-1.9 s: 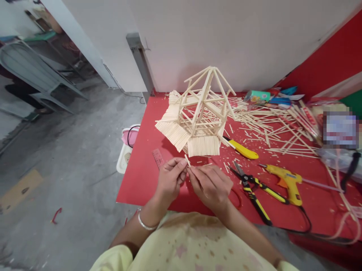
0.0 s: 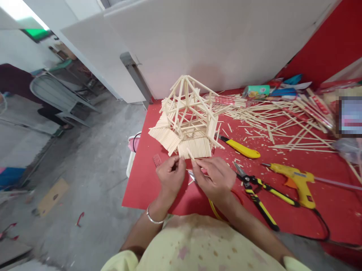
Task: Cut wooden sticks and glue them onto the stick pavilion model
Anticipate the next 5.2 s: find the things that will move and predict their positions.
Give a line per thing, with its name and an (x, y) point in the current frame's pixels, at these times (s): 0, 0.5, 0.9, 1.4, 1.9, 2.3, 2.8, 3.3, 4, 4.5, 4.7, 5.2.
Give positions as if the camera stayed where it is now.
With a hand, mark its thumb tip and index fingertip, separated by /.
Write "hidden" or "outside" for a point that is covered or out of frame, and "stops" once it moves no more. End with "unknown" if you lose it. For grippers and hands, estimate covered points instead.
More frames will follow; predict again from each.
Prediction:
short wooden stick: (191, 156) (193, 157) (192, 158) (196, 164) (196, 163) (196, 164) (200, 168) (199, 168) (209, 169) hidden hidden hidden
right hand: (195, 164)/(196, 163) (198, 168)/(198, 166) (196, 168)/(198, 166) (202, 173)/(203, 174) (201, 174)/(203, 174) (202, 174)/(203, 174) (206, 173)/(206, 176) (204, 174)/(204, 175) (215, 173)/(216, 173) (199, 166)/(194, 159) (191, 160)/(186, 153) (187, 155)/(179, 146)

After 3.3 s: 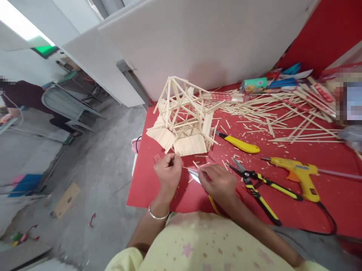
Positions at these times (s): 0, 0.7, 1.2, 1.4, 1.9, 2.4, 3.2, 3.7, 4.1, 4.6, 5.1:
short wooden stick: (196, 166) (207, 166) hidden hidden hidden hidden hidden (183, 153) (208, 167) hidden hidden
left hand: (178, 154)/(179, 162) (178, 154)/(179, 164) (178, 155)/(180, 165) (179, 157)/(182, 160) (176, 163)/(180, 161) stops
right hand: (201, 171)/(201, 172) (213, 169)/(214, 170) (194, 163)/(189, 156) (186, 158)/(181, 151) (182, 153)/(174, 145) (180, 153)/(174, 145) (181, 153)/(174, 145) (188, 157)/(179, 149) (209, 171)/(205, 164) (215, 172)/(216, 172) (208, 168)/(210, 167)

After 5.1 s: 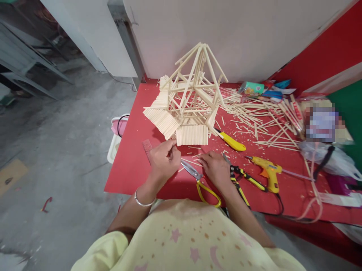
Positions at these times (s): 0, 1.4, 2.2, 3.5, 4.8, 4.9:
left hand: (174, 149)/(178, 151) (175, 143)/(174, 150) (171, 144)/(174, 152) (160, 144)/(177, 140) (161, 145)/(174, 137) (161, 145)/(174, 137)
right hand: (200, 160)/(202, 159) (177, 155)/(177, 153) (176, 157)/(176, 154) (186, 153)/(183, 153) stops

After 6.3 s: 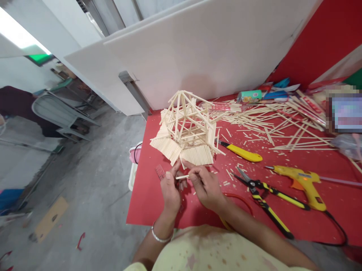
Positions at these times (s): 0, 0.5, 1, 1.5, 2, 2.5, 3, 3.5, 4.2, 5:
short wooden stick: (182, 163) (181, 163) (182, 162) (182, 162) (182, 162) (182, 162) (181, 162) (182, 162) (182, 163) (179, 177)
left hand: (167, 171)/(182, 162) (168, 171)/(182, 162) (168, 171)/(180, 161) (168, 171)/(182, 161) (168, 171)/(181, 161) (169, 171)/(181, 161) (168, 170)/(181, 161) (168, 170)/(181, 161) (168, 171)/(181, 162) (176, 172)/(182, 177)
right hand: (191, 176)/(188, 177) (190, 176)/(188, 178) (190, 177)/(188, 177) (191, 177)/(188, 177) (190, 177)/(188, 177) (190, 177)/(188, 177) (190, 177)/(188, 177) (190, 177)/(188, 178) (191, 177)/(189, 178) (186, 187)/(183, 182)

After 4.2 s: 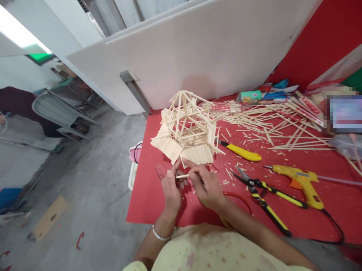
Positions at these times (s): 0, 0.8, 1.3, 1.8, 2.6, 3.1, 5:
short wooden stick: (182, 162) (180, 176) (177, 176) (191, 180) (190, 178) hidden hidden
short wooden stick: (183, 176) (183, 179) (182, 184) (195, 195) hidden hidden hidden
yellow hot glue gun: (300, 177) (300, 177) (300, 177) (300, 177) (300, 177) (300, 177) (348, 166)
left hand: (169, 169)/(182, 161) (176, 171)/(182, 175) (182, 176)/(182, 181) (193, 182)/(194, 182) (190, 185)/(193, 187) (196, 188)/(195, 195) (177, 130)/(174, 130)
right hand: (191, 175)/(189, 177) (186, 185)/(183, 180) (207, 195)/(201, 186) (312, 191)/(319, 181) (196, 199)/(190, 192) (201, 195)/(191, 191) (356, 216)/(353, 193)

